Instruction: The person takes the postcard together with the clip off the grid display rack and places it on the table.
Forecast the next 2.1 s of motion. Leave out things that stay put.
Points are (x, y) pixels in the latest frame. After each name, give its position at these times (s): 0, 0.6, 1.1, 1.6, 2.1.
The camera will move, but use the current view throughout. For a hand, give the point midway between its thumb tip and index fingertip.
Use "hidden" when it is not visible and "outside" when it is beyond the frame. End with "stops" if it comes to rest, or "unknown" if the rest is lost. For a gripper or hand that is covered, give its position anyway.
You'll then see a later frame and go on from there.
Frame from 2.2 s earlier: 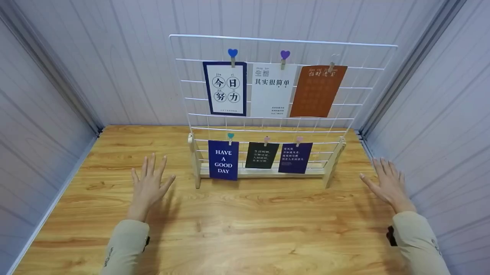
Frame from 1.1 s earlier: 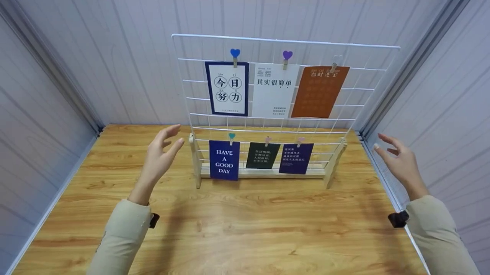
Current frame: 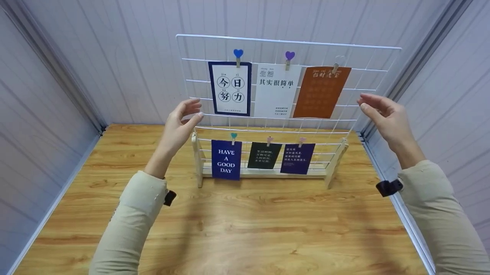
left hand: (198, 106) (204, 99) (207, 97) stops
right hand: (358, 101) (339, 91) (315, 84) (288, 79) (264, 69)

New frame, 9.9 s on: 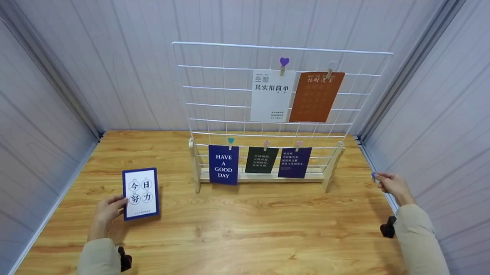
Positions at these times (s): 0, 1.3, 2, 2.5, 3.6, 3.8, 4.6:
blue-bordered white postcard: (141, 193) (140, 205) (141, 203) (134, 209) stops
blue heart clip: (374, 177) (366, 201) stops
left hand: (125, 195) (121, 208) (118, 204) (120, 183) (166, 137) (173, 136) (204, 133)
right hand: (372, 172) (366, 199) (369, 198) (375, 186) (379, 152) (377, 149) (365, 135)

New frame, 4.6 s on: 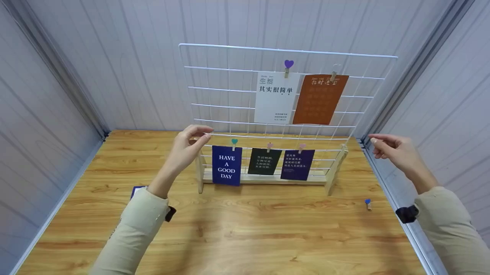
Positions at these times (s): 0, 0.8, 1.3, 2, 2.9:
left hand: (208, 133) (231, 132) (240, 133) (249, 125) (252, 109)
right hand: (368, 138) (343, 129) (330, 127) (317, 118) (304, 94)

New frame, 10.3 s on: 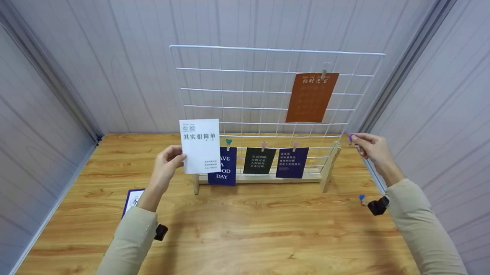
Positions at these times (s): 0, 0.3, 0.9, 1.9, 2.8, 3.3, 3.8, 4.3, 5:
white postcard with black text: (201, 146) (190, 151) (177, 162) (172, 190) (174, 205) stops
purple heart clip: (351, 140) (357, 144) (361, 155) (356, 180) (353, 199) stops
left hand: (183, 151) (174, 156) (161, 166) (155, 192) (157, 208) (156, 210) (155, 208) (160, 184) (183, 162)
right hand: (348, 136) (354, 141) (358, 153) (354, 177) (353, 195) (353, 197) (355, 196) (359, 186) (365, 173)

